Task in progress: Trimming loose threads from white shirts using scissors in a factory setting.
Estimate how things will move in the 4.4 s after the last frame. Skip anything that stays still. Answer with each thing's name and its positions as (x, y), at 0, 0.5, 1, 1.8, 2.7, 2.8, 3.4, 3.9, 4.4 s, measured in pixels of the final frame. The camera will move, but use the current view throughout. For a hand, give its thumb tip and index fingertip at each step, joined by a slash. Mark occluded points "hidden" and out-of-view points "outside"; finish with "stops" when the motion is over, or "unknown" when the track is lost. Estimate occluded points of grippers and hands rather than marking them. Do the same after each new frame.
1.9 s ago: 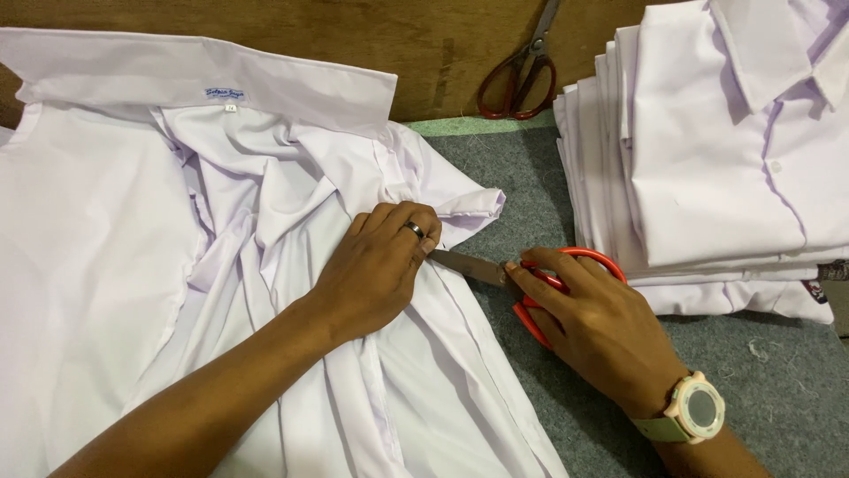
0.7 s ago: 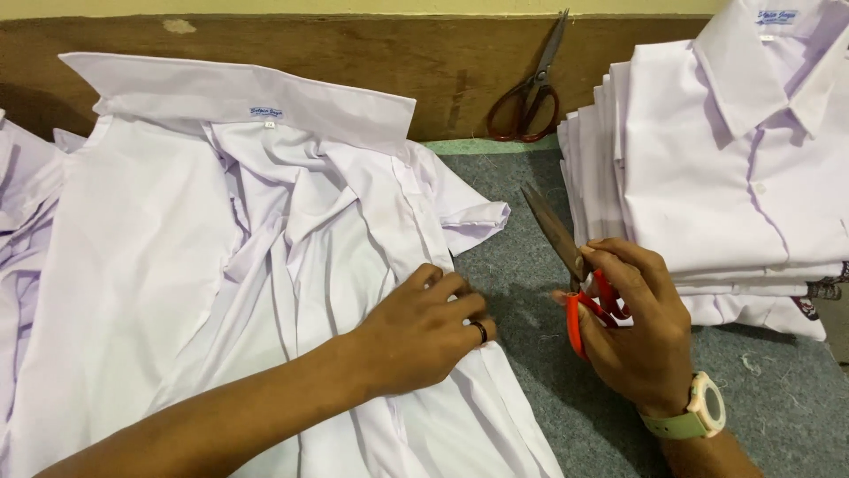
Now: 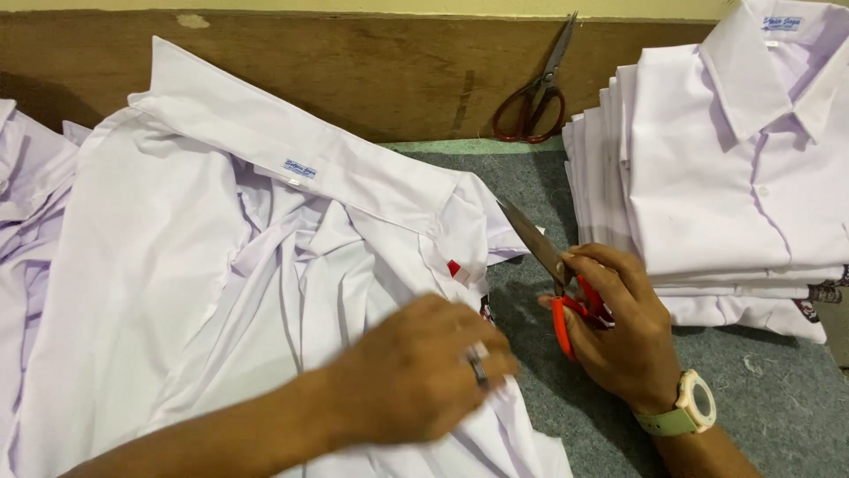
bright red-handled scissors: (562, 278) (521, 292) (518, 292) (513, 272) (503, 271) (502, 271) (500, 273) (503, 272) (602, 243)
unbuttoned white shirt: (285, 299) (282, 285) (286, 280) stops
left hand: (496, 375)/(507, 366) (440, 269)/(428, 241) (439, 266)/(432, 245) (424, 231)/(428, 238) (425, 232)/(430, 238) (426, 232)/(430, 238) (422, 234)/(432, 236) (417, 220)/(425, 230) (513, 228)/(524, 230)
right hand: (565, 297)/(568, 258) (537, 318)/(524, 281) (533, 320)/(521, 283) (527, 298)/(514, 264) (516, 299)/(507, 267) (517, 303)/(507, 267) (518, 303)/(507, 269) (522, 297)/(511, 264) (600, 253)/(616, 221)

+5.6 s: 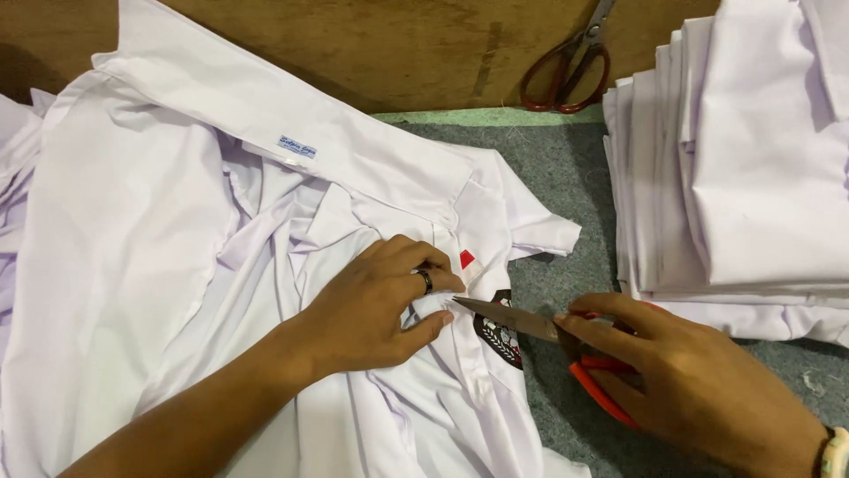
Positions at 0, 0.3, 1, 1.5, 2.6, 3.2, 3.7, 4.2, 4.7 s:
bright red-handled scissors: (560, 331) (567, 339) (575, 339) (578, 331) (568, 340) (560, 335) (548, 334) stops
left hand: (448, 318)/(463, 291) (448, 323)/(464, 289) (453, 312)/(462, 301) (453, 306)/(460, 304) (453, 301)/(458, 305) (451, 295)/(461, 300) (453, 293)/(456, 300) stops
right hand: (591, 366)/(559, 323) (593, 375)/(562, 336) (603, 376)/(572, 334) (610, 365)/(580, 324) (592, 369)/(565, 333) (580, 362)/(550, 322) (566, 361)/(540, 323) stops

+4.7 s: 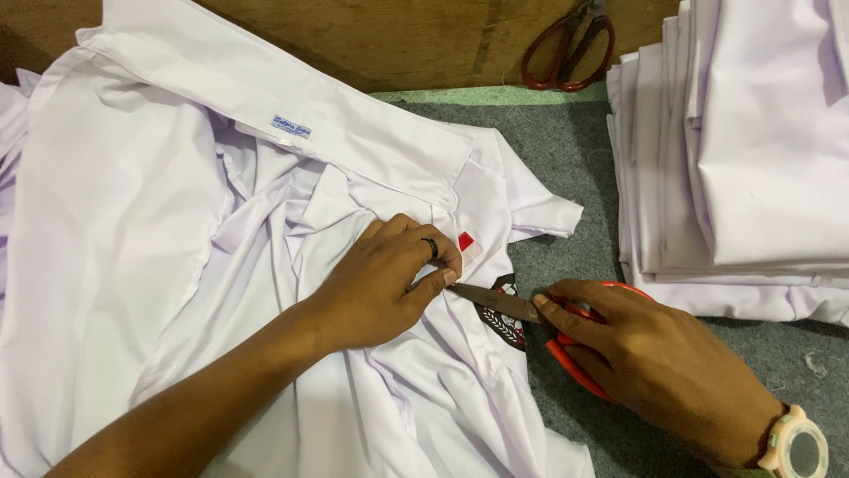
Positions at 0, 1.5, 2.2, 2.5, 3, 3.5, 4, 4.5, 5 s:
bright red-handled scissors: (541, 315) (565, 309) (560, 306) (549, 302) (541, 303) (647, 248) (727, 242) (652, 252) (602, 269)
left hand: (452, 269)/(452, 281) (435, 246)/(440, 261) (440, 251)/(417, 283) (440, 254)/(438, 272) (443, 253)/(439, 269) (492, 227)/(487, 242) (576, 228)/(635, 206) (451, 268)/(468, 228) (438, 266)/(428, 266)
right hand: (566, 343)/(538, 304) (585, 344)/(562, 300) (581, 341)/(558, 297) (573, 338)/(549, 293) (569, 335)/(545, 294) (661, 279)/(655, 235) (705, 265)/(747, 213) (651, 284)/(667, 230) (618, 298)/(606, 252)

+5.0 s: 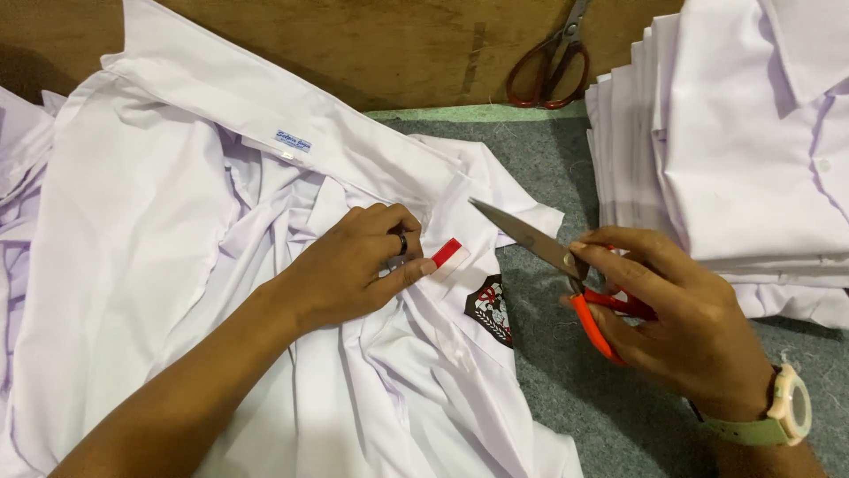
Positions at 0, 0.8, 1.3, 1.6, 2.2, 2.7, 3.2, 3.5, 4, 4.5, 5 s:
bright red-handled scissors: (577, 267) (594, 269) (638, 265) (601, 286) (509, 361) (724, 260) (726, 279) (601, 411) (629, 412) (654, 396) (734, 378)
unbuttoned white shirt: (272, 266) (277, 277) (290, 292) (274, 309) (299, 313) (337, 313) (324, 325) (339, 340) (314, 370) (319, 368) (355, 333)
left hand: (428, 267)/(419, 268) (448, 260)/(448, 262) outside outside (31, 94)/outside (109, 132)/(103, 116) (87, 308)/(27, 232) (111, 366)/(34, 277) (184, 442)/(169, 367) outside outside/(332, 457)
right hand: (593, 294)/(579, 250) (602, 294)/(601, 249) (628, 288)/(643, 244) (589, 312)/(591, 239) (479, 383)/(493, 335) (706, 240)/(736, 239) (661, 266)/(690, 304) (551, 429)/(607, 379) (576, 422)/(637, 413) (633, 404)/(654, 395) (702, 389)/(737, 374)

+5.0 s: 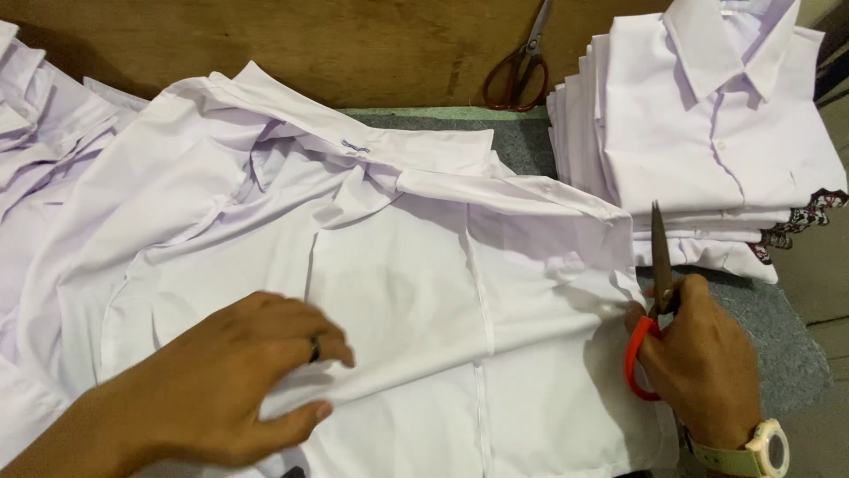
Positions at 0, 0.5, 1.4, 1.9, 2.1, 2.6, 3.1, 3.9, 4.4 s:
bright red-handled scissors: (661, 305) (501, 206) (552, 164) (513, 207) (504, 215) (492, 220) (487, 213) (478, 203) (477, 198)
unbuttoned white shirt: (358, 279) (355, 278) (349, 227) (353, 237) (358, 231) (365, 226) stops
left hand: (331, 401)/(345, 357) (408, 212)/(390, 178) (449, 306)/(472, 253) (421, 148)/(449, 141) (436, 158)/(451, 155) (436, 155)/(444, 157) (437, 152)/(445, 154) (438, 149)/(443, 153) (436, 145)/(442, 148)
right hand: (637, 316)/(664, 303) (493, 221)/(506, 203) (514, 173)/(532, 132) (500, 230)/(505, 204) (497, 241)/(498, 209) (485, 241)/(488, 209) (489, 234)/(486, 199) (482, 224)/(478, 190) (482, 218)/(472, 181)

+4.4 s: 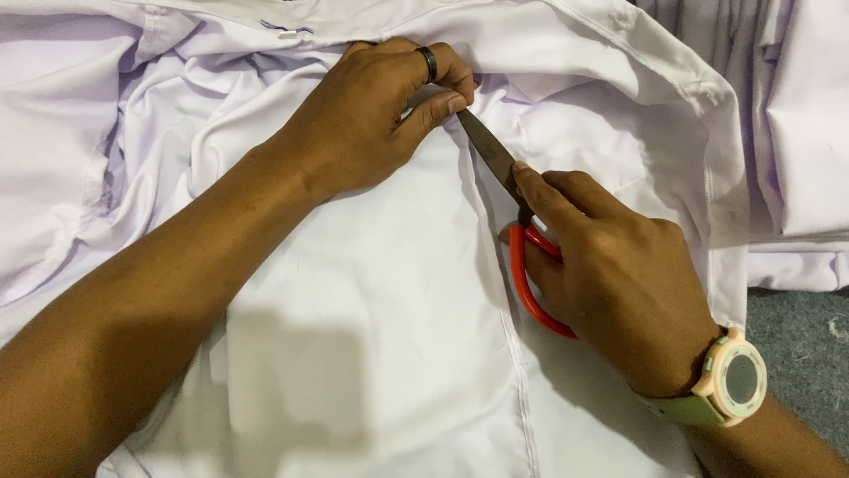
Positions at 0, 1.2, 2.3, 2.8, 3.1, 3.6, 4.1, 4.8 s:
bright red-handled scissors: (524, 194) (557, 224) (557, 227) (525, 242) (522, 253) (533, 218) (511, 209) (495, 192)
unbuttoned white shirt: (338, 252) (344, 248) (349, 239) (352, 235) (350, 233) stops
left hand: (456, 96)/(466, 101) (453, 137)/(478, 118) (452, 109)/(462, 117) (462, 114)/(462, 102) (451, 113)/(460, 78) (449, 108)/(451, 81) (451, 115)/(447, 58) (447, 115)/(441, 53)
right hand: (531, 228)/(517, 162) (555, 258)/(554, 210) (559, 267)/(555, 223) (536, 286)/(530, 222) (528, 294)/(513, 239) (565, 213)/(494, 256) (530, 192)/(470, 237) (519, 159)/(456, 211)

